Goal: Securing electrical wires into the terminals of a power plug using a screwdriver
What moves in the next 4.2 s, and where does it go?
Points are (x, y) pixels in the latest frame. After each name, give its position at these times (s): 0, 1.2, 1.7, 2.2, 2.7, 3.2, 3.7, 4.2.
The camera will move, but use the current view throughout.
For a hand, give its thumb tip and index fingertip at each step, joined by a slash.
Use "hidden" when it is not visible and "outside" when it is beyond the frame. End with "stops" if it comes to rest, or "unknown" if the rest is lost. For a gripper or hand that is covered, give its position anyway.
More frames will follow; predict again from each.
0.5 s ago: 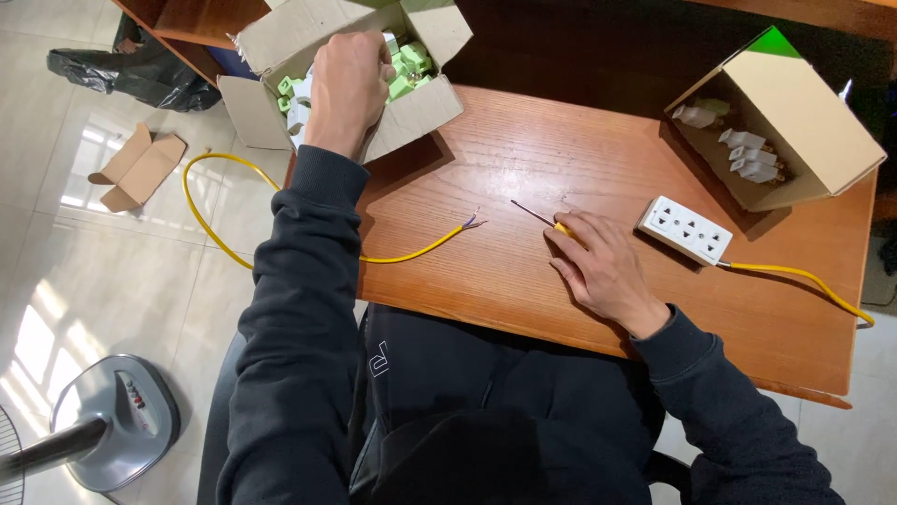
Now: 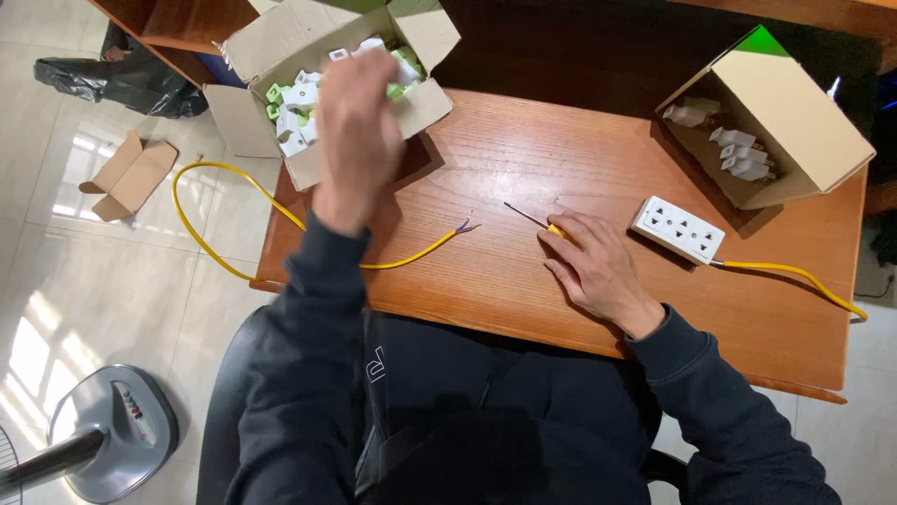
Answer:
white two-pin plug: (371, 48) (512, 228) (521, 220) (517, 225) (520, 221) (520, 226) (530, 238) (529, 240)
yellow-handled screwdriver: (551, 227) (560, 218) (578, 226) (582, 239) (585, 240) (575, 252) stops
left hand: (368, 110)/(397, 84) (507, 230)/(508, 210) (521, 241)/(512, 208) (522, 248)/(516, 210) (524, 240)/(521, 218) (526, 242)/(519, 230) (530, 255)/(524, 244) (532, 255)/(526, 252)
right hand: (546, 259)/(542, 234) (562, 243)/(564, 218) (591, 233)/(581, 215) (590, 241)/(581, 236) (589, 245)/(587, 240) (577, 265)/(580, 257) (586, 258)/(598, 254) (588, 251)/(595, 261)

